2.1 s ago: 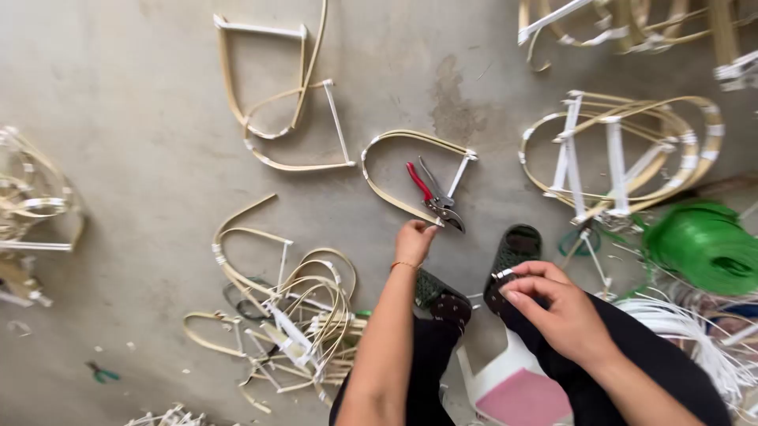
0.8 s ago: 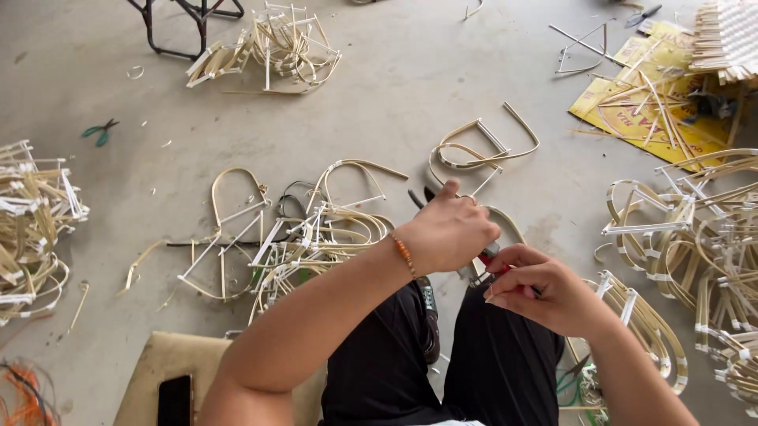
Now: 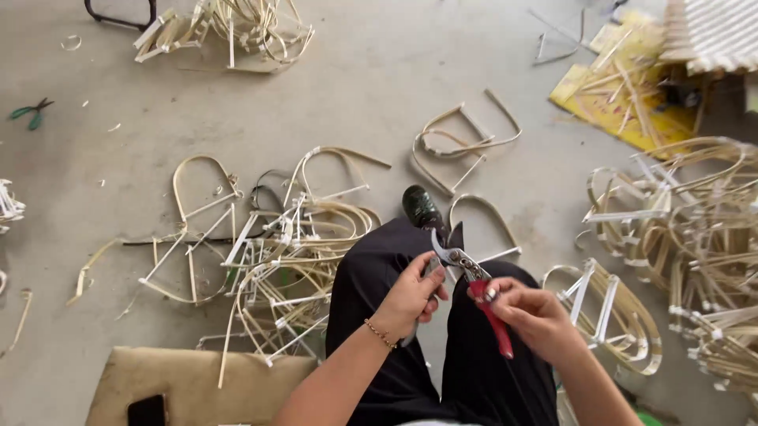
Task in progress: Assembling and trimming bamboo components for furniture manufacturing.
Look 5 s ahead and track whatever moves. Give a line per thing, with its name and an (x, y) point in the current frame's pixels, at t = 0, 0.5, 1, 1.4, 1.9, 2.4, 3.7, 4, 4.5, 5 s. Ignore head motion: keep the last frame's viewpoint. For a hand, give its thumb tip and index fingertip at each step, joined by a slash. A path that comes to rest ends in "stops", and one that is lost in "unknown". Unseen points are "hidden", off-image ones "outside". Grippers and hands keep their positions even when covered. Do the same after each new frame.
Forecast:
red and grey pruning shears: (467, 267) (425, 261) (444, 271) (439, 261) stops
small metal coil spring: (489, 295) (443, 288) (458, 308) (453, 287) (450, 285) (449, 280) hidden hidden (447, 276) (447, 276)
left hand: (444, 266)/(447, 258) (413, 275)/(419, 280) (454, 301)/(444, 288) (445, 288)/(437, 280) (441, 284)/(438, 278) (425, 272)/(439, 275) (437, 278)/(434, 282) (437, 278)/(438, 283) (444, 278)/(442, 283) (445, 279)/(443, 278)
right hand: (503, 311)/(498, 313) (449, 314)/(445, 305) (465, 326)/(458, 323) (532, 260)/(532, 256) (457, 303)/(453, 296) (453, 297)/(449, 288) (445, 304)/(444, 297) (458, 281)/(457, 273) (454, 274)/(465, 261) (454, 279)/(460, 262)

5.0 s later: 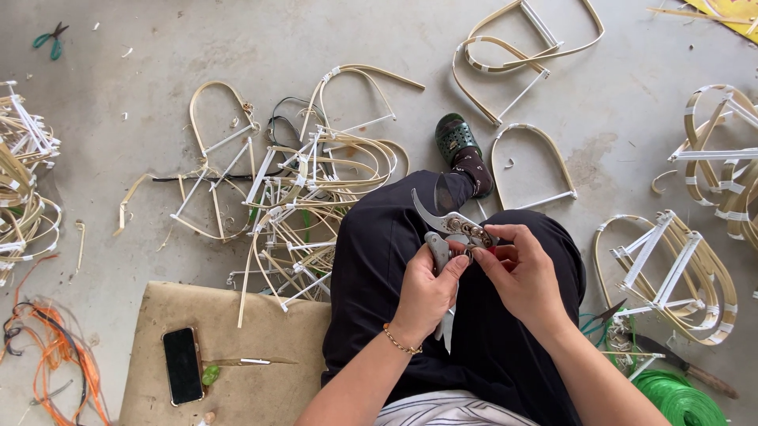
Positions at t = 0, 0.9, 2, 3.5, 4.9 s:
red and grey pruning shears: (458, 231) (466, 235) (470, 248) (491, 264) (503, 291)
small metal coil spring: (469, 250) (474, 252) hidden (488, 278) hidden
left hand: (465, 256)/(464, 254) (477, 269)/(469, 254) (473, 270)/(469, 258) (450, 260)/(486, 272) (494, 317)/(494, 297)
right hand: (479, 253)/(489, 231) (483, 261)/(498, 240) (493, 279)/(495, 257) (492, 319)/(469, 319) (499, 378)/(461, 355)

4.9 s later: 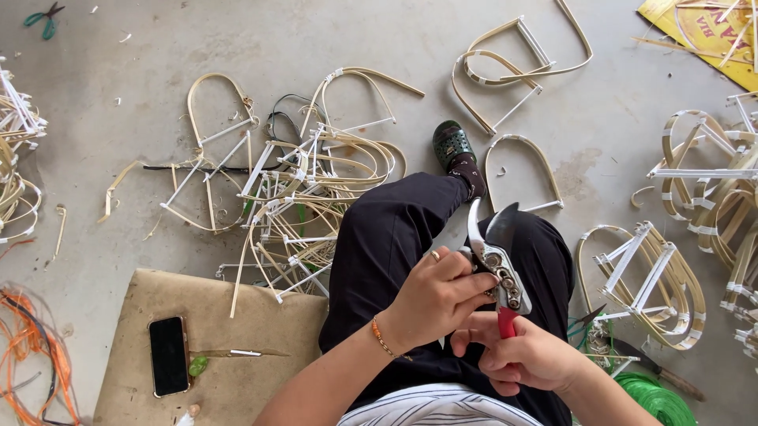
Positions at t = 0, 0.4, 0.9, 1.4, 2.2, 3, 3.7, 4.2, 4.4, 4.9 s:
red and grey pruning shears: (501, 278) (505, 291) (518, 286) (458, 297) (457, 303) (466, 293) outside outside outside (608, 336)
small metal coil spring: hidden hidden (505, 296) (472, 297) (469, 299) (479, 290) (680, 253) outside (752, 236) (593, 341)
U-shaped bamboo frame with white crossbar: (522, 175) (522, 175) (522, 175) (522, 175) (522, 175) (522, 175) (519, 177) (619, 154) (576, 196) (450, 381)
left hand: (493, 302)/(495, 282) (493, 311)/(498, 292) (491, 313)/(502, 278) (475, 348)/(463, 254) (480, 350)/(464, 266) (490, 333)/(469, 255) (490, 209)/(490, 207) (614, 140)/(621, 118) (568, 117)/(571, 113) (421, 312)/(427, 263)
right hand: (495, 361)/(458, 341) (487, 359)/(485, 345) (488, 356)/(453, 322) (483, 307)/(498, 270) (479, 328)/(485, 305) (495, 313)/(504, 246) (717, 264)/(709, 229) outside/(757, 234) (701, 279)/(695, 227) (537, 380)/(555, 319)

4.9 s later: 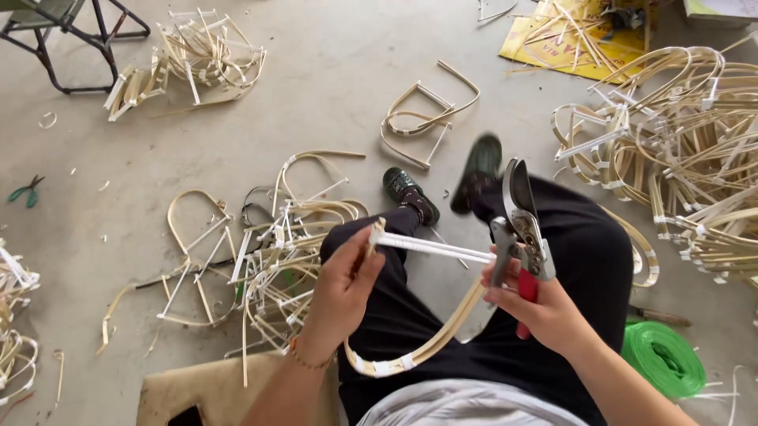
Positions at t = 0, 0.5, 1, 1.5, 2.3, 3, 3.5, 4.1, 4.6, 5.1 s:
red and grey pruning shears: (525, 244) (499, 235) (518, 246) (516, 285) (519, 287) (577, 314) (569, 327) stops
small metal coil spring: (518, 252) (496, 249) hidden hidden hidden hidden hidden hidden hidden hidden
U-shaped bamboo frame with white crossbar: (415, 296) (409, 370) (409, 332) (442, 305) (457, 315) (394, 254) (390, 237) (504, 242) (488, 249) (465, 217)
left hand: (381, 258)/(377, 228) (428, 325)/(431, 309) (431, 282)/(443, 281) (468, 252)/(477, 250) (484, 263)/(491, 265) (422, 212)/(429, 211) (405, 207)/(409, 203) (464, 195)/(451, 173) (433, 205)/(424, 188) (412, 220)/(409, 201)
right hand: (492, 296)/(491, 251) (508, 295)/(469, 260) (519, 284)/(521, 255) (541, 333)/(508, 278) (521, 316)/(514, 291) (571, 343)/(585, 316) (572, 336)/(604, 321) (568, 253)/(544, 253) (544, 267)/(519, 263) (504, 239)/(493, 229)

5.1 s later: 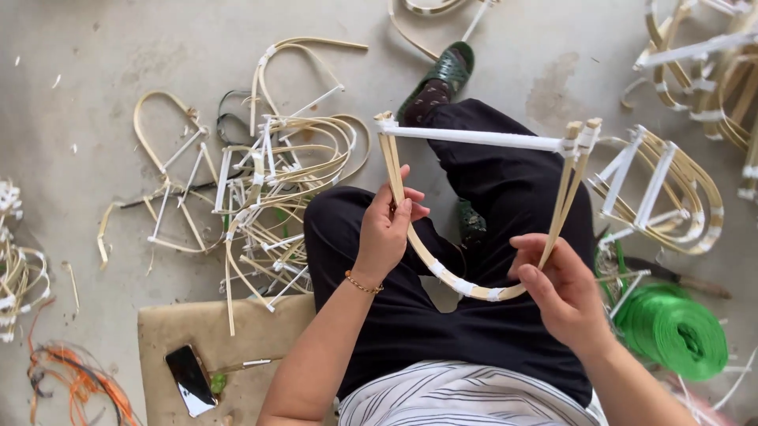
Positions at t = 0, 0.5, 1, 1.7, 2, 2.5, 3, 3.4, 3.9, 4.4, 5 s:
U-shaped bamboo frame with white crossbar: (483, 207) (444, 224) (518, 220) (473, 164) (475, 144) (505, 223) (454, 203) (450, 208) (441, 206) (438, 216) (360, 139)
grey work glove: hidden hidden hidden (565, 418) (583, 382) (632, 281) (419, 232) (419, 217) (437, 168) (454, 135) (471, 88)
left hand: (409, 200)/(408, 169) (397, 213)/(408, 204) (458, 225)/(465, 216) (450, 218)/(462, 215) (450, 240)/(467, 235) (461, 272)/(473, 262) (407, 260)/(416, 242) (407, 263)/(414, 252) (407, 266)/(424, 254) (399, 264)/(415, 253) (347, 184)/(359, 171)
right hand: (531, 274)/(519, 248) (474, 297)/(483, 278) (574, 329)/(573, 325) (556, 423)/(560, 423) (556, 395)/(554, 398) (628, 318)/(619, 298) (416, 261)/(418, 251) (411, 234)/(420, 220) (438, 225)/(444, 219) (475, 165)/(501, 119) (478, 120)/(488, 106)

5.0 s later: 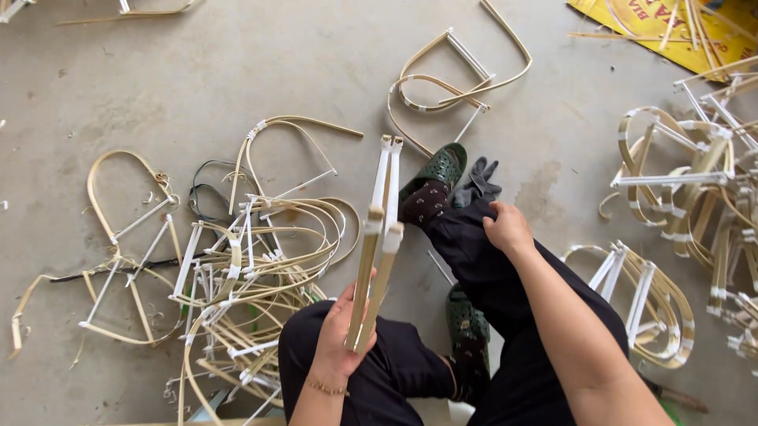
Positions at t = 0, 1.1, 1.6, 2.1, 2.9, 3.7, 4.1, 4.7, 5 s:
U-shaped bamboo frame with white crossbar: (375, 246) (445, 272) (456, 321) (459, 333) (442, 300) (482, 337) (490, 358) (411, 276) (444, 114)
grey work glove: (477, 186) (435, 295) (482, 374) (491, 422) (455, 425) (440, 392) (446, 391) (652, 422) outside
left hand: (361, 298)/(373, 282) (409, 332)/(417, 310) (431, 398)/(442, 377) (426, 404)/(439, 379) (368, 360)/(370, 334) (435, 411)/(444, 391) (440, 424)/(448, 400) (385, 344)/(391, 327) (416, 206)/(408, 192)
right hand: (485, 218)/(493, 204) (435, 329)/(428, 316) (441, 343)/(478, 307) (471, 404)/(466, 391) (453, 385)/(438, 394) (450, 381)/(465, 360) (444, 374)/(472, 356) (660, 422)/(650, 414) (675, 411)/(723, 415)

